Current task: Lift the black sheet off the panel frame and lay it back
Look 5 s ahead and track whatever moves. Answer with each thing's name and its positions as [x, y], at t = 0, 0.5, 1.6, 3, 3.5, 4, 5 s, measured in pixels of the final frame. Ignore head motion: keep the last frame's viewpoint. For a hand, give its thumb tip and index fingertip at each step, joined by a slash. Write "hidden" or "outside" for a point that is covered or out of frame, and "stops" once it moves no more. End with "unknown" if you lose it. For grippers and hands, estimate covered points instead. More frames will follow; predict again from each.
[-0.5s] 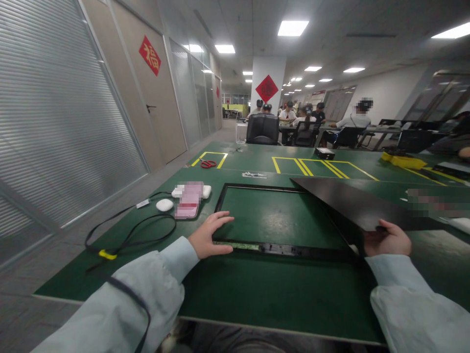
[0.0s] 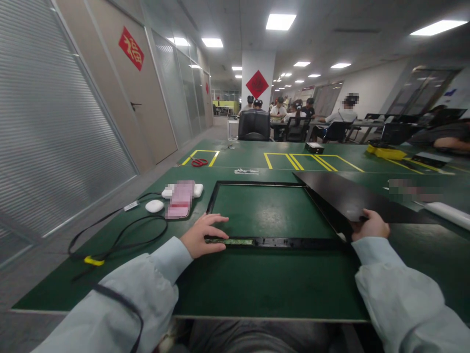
black glossy sheet: hidden [351, 197] [346, 195] [323, 193] [301, 200] [275, 207] [255, 205]
left hand: [223, 248]/[226, 241] [224, 248]/[228, 238] [226, 248]/[226, 243] [219, 231]/[226, 232] [219, 223]/[223, 215] [189, 203]/[197, 202] unknown

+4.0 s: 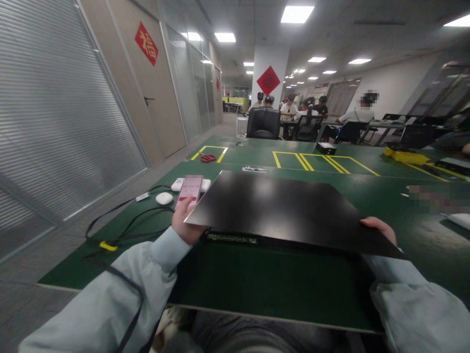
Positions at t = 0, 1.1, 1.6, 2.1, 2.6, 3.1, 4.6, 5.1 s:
black glossy sheet: [283, 207] [262, 203] [263, 204] [267, 203] [267, 203] stops
right hand: [354, 222]/[358, 225] [330, 218]/[330, 216] [327, 221]/[326, 216] [327, 222]/[327, 215] [326, 223]/[328, 216] [329, 222]/[329, 217] [331, 223]/[328, 216] [336, 225]/[332, 223]

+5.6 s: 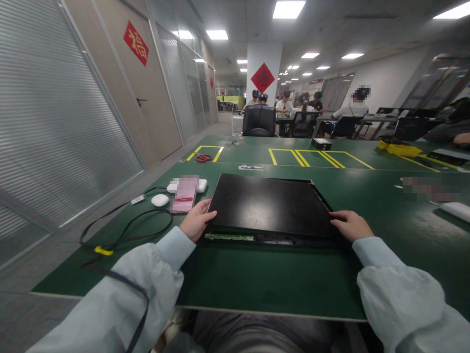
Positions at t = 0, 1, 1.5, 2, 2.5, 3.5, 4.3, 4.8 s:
left hand: [220, 214]/[215, 202] [218, 208]/[214, 200] [218, 215]/[214, 207] [218, 218]/[214, 212] [219, 226]/[220, 208] [216, 229]/[224, 222] [209, 215]/[214, 206] [211, 216]/[215, 211]

